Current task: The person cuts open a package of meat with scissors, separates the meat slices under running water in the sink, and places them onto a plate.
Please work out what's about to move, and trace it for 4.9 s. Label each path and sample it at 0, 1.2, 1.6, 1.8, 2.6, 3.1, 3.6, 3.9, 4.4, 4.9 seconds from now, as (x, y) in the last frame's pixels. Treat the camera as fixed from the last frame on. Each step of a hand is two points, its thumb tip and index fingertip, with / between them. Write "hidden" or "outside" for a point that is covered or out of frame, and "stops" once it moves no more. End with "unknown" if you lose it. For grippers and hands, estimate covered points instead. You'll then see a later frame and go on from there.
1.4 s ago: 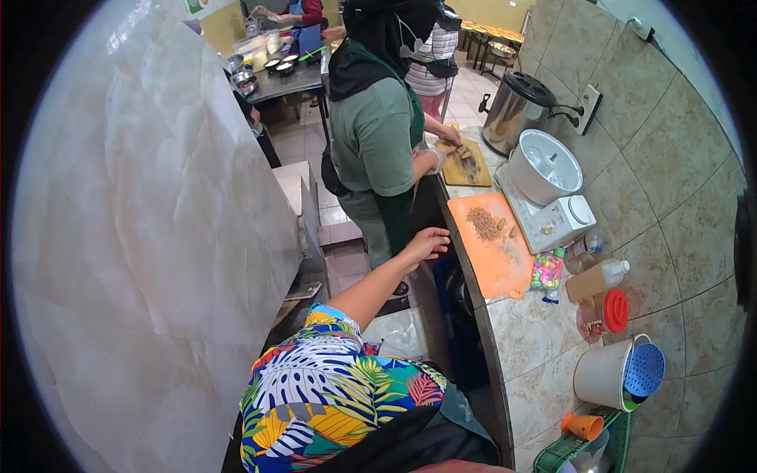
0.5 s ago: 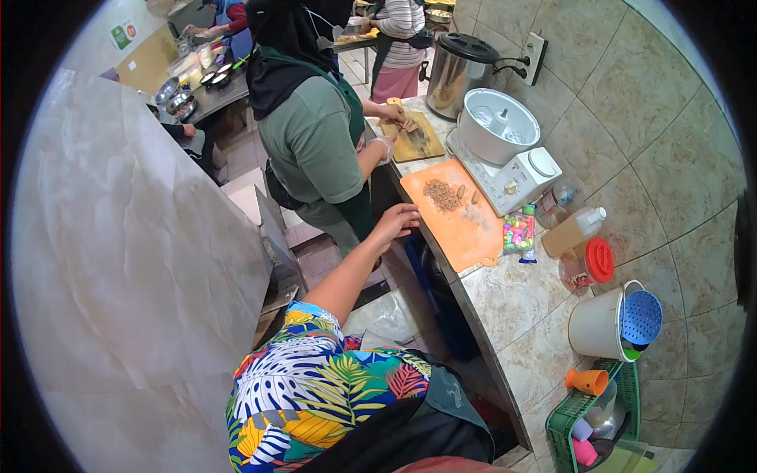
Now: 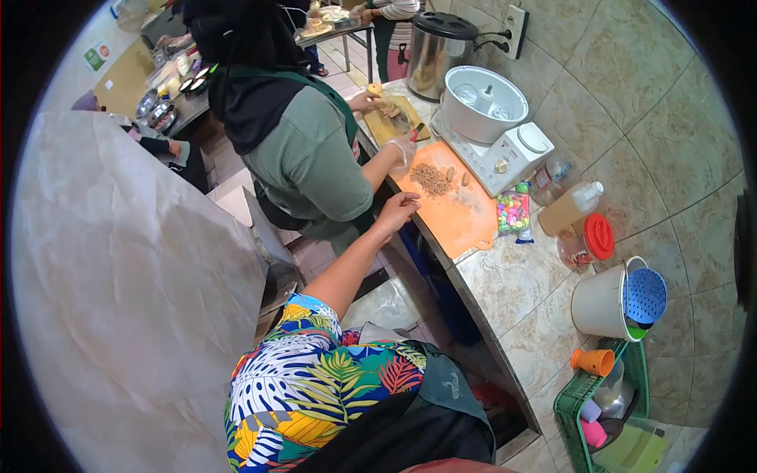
red utility knife: hidden (413, 131) (533, 309) outside outside outside outside outside outside outside
left hand: (419, 205)/(419, 199) (413, 136)/(411, 132) (524, 329)/(525, 332) outside outside outside outside outside outside outside
right hand: (477, 435)/(473, 435) (483, 426)/(484, 425) (516, 402)/(515, 391) outside/(512, 470) outside outside outside outside outside outside

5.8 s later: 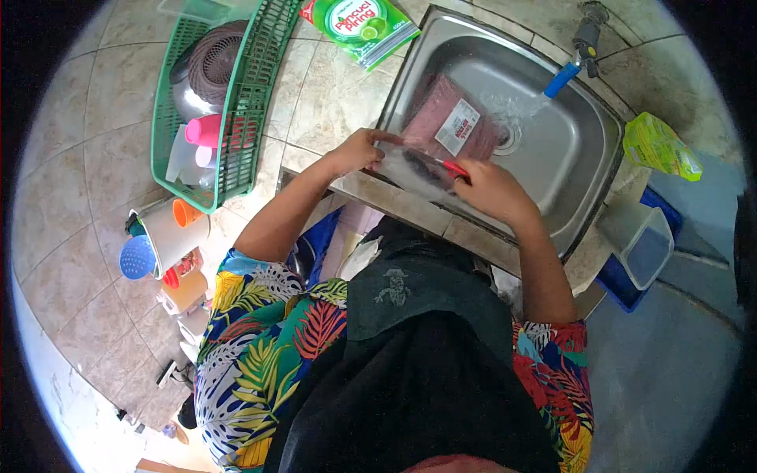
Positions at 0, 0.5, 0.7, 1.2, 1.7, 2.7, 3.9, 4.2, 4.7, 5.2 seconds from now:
red utility knife: (450, 167) (438, 162) (427, 153) (404, 154) (414, 159) (449, 170) (445, 176) (426, 172) (429, 183) (434, 196)
block of sliced red meat: (451, 128) (451, 126) (452, 123) (445, 121) (443, 122) (443, 129) (441, 134) (438, 128) (435, 134) (435, 140)
left hand: (379, 159)/(398, 148) (391, 165)/(382, 167) (393, 166)/(386, 169) (390, 165)/(385, 169) (390, 166)/(383, 170) (395, 158)/(392, 171) (369, 194)/(364, 204) (366, 194)/(365, 202) (362, 198)/(363, 206) (365, 217)/(368, 223)
right hand: (460, 181)/(464, 173) (450, 180)/(457, 170) (441, 168)/(448, 159) (424, 165)/(429, 159) (431, 168)/(438, 162) (454, 180)/(462, 174) (461, 188)/(461, 178) (440, 182)/(445, 173) (448, 190)/(455, 183) (448, 207)/(458, 202)

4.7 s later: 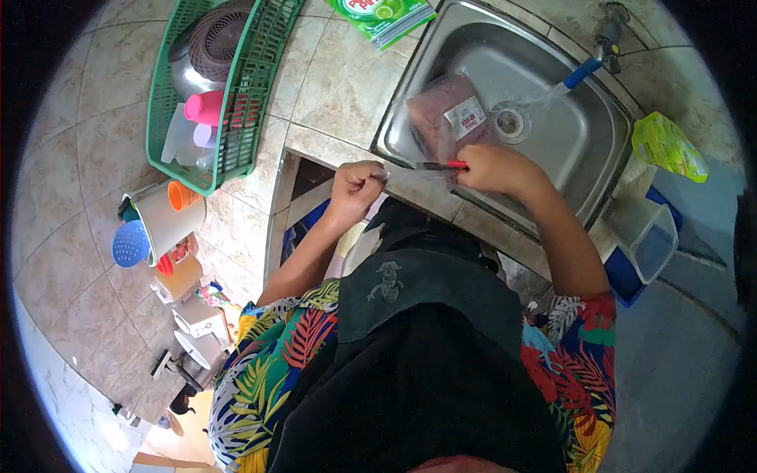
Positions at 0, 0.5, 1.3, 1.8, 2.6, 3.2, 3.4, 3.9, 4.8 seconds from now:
red utility knife: (448, 166) (451, 179) (490, 219) (324, 253) (211, 290) (226, 331) (224, 331) (235, 347) (235, 347)
block of sliced red meat: (451, 117) (452, 122) (478, 152) (478, 152) (478, 152) (478, 152) (478, 152) (478, 152) (519, 136)
clear plastic meat bag with white label: (450, 123) (451, 128) (480, 150) (480, 150) (480, 150) (480, 150) (480, 150) (480, 150) (524, 133)
clear plastic strip: hidden hidden (390, 252) (260, 284) (235, 276) hidden hidden hidden hidden
left hand: (376, 178)/(377, 187) (380, 198)/(384, 204) (323, 238)/(333, 238) (232, 294)/(237, 296) (241, 281)/(235, 295) (267, 345)/(267, 347) (266, 347)/(266, 347) (231, 348)/(226, 346) (301, 244)/(298, 233)
right hand: (465, 174)/(471, 167) (464, 191)/(472, 187) (497, 234)/(505, 227) (340, 240)/(337, 231) (222, 258)/(225, 259) (230, 316)/(231, 314) (229, 317)/(227, 317) (233, 315)/(233, 312) (491, 150)/(499, 130)

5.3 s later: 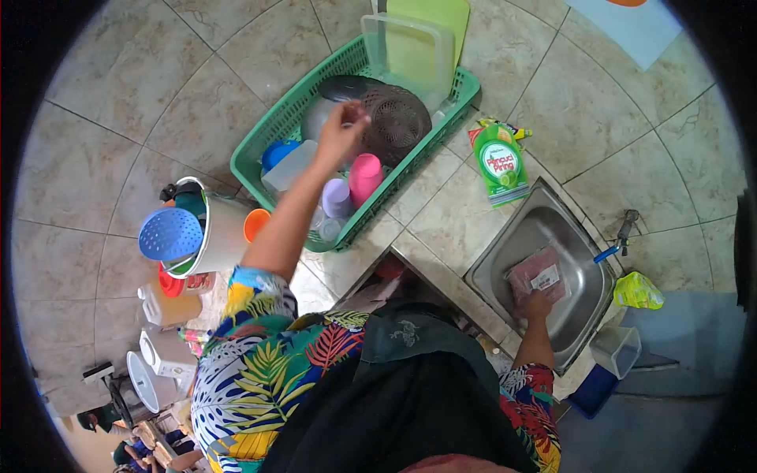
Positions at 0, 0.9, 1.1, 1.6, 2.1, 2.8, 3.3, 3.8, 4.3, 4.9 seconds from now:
block of sliced red meat: (536, 277) (564, 280) (562, 274) (563, 262) (559, 248) (565, 258) (568, 258) (565, 260) (560, 259) (551, 269)
clear plastic meat bag with white label: (539, 277) (565, 279) (565, 274) (566, 264) (561, 252) (566, 259) (565, 250) (560, 253) (555, 255) (550, 265)
brown translucent patterned plate: (394, 123) (411, 82) (457, 129) (422, 200) stops
left hand: (369, 123)/(362, 108) (414, 89)/(416, 70) (451, 150)/(467, 134) (417, 235)/(431, 228) (451, 267)/(462, 247) (571, 253)/(560, 263) (559, 259)/(555, 265) (553, 268)/(553, 271) (540, 267)/(537, 269) (512, 270)/(510, 270)
right hand: (528, 298)/(534, 298) (585, 281)/(583, 283) (584, 281)/(581, 281) (584, 265)/(582, 266) (576, 252)/(574, 253) (584, 255)/(581, 257) (577, 262)/(580, 259) (558, 260)/(565, 252) (559, 254)/(564, 251) (561, 269)/(566, 264)

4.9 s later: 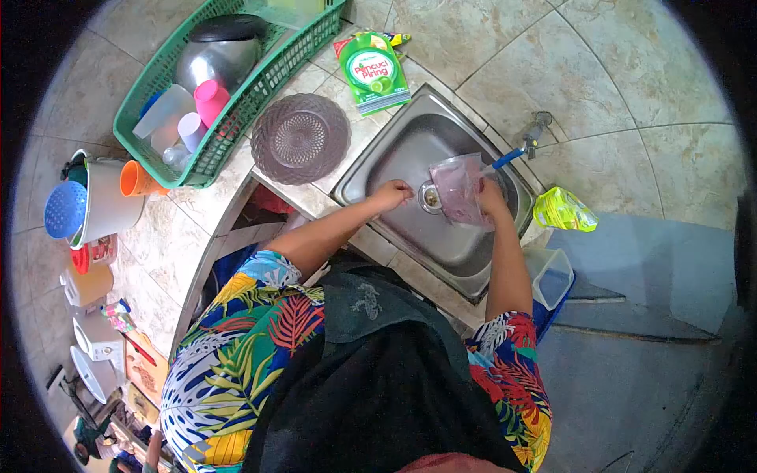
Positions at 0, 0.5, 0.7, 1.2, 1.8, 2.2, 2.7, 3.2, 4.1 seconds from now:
block of sliced red meat: (460, 189) (463, 196) (461, 195) (453, 206) (530, 217) (532, 234) (500, 243) (511, 255) (488, 256)
clear plastic meat bag with white label: (458, 186) (460, 191) (457, 191) (438, 203) (447, 204) (446, 195) (445, 205) (429, 214) (439, 184)
left hand: (414, 193)/(412, 194) (413, 194)/(412, 195) (411, 194)/(409, 194) (408, 170)/(400, 177) (424, 178)/(409, 175) (419, 186)/(414, 165) (414, 204)/(407, 200) (446, 193)/(441, 200) (463, 139)/(454, 135)
right hand: (471, 188)/(476, 184) (475, 188)/(477, 185) (470, 194)/(474, 186) (469, 216)/(476, 200) (553, 233)/(561, 207) (556, 248)/(565, 224) (522, 258)/(529, 238) (530, 270)/(538, 252) (504, 265)/(514, 246)

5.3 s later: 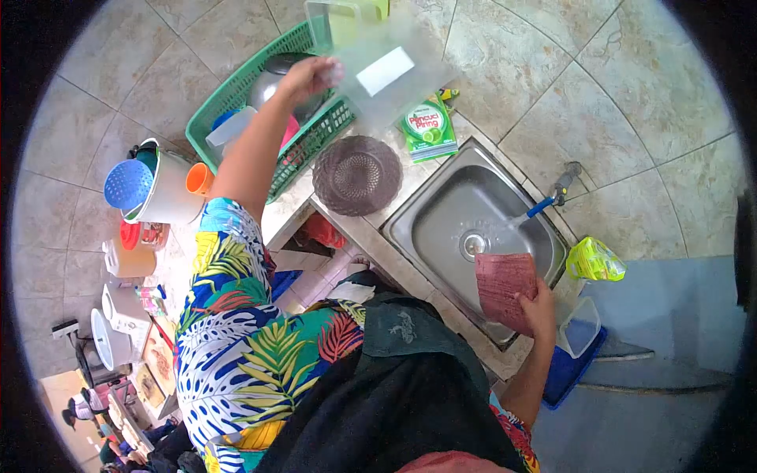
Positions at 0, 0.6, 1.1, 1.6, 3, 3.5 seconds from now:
block of sliced red meat: (506, 289) (496, 273) (486, 257) (482, 267) (483, 231) (489, 257)
clear plastic meat bag with white label: (389, 73) (387, 102) (403, 120) (334, 161) hidden hidden
left hand: (333, 61)/(340, 63) (355, 94)/(349, 74) (384, 137)/(377, 110) (288, 171)/(300, 146) unknown
right hand: (522, 295)/(530, 276) (511, 278)/(521, 264) (500, 263)/(509, 246) (494, 270)/(501, 248) (470, 250)/(478, 236) (532, 249)/(529, 251)

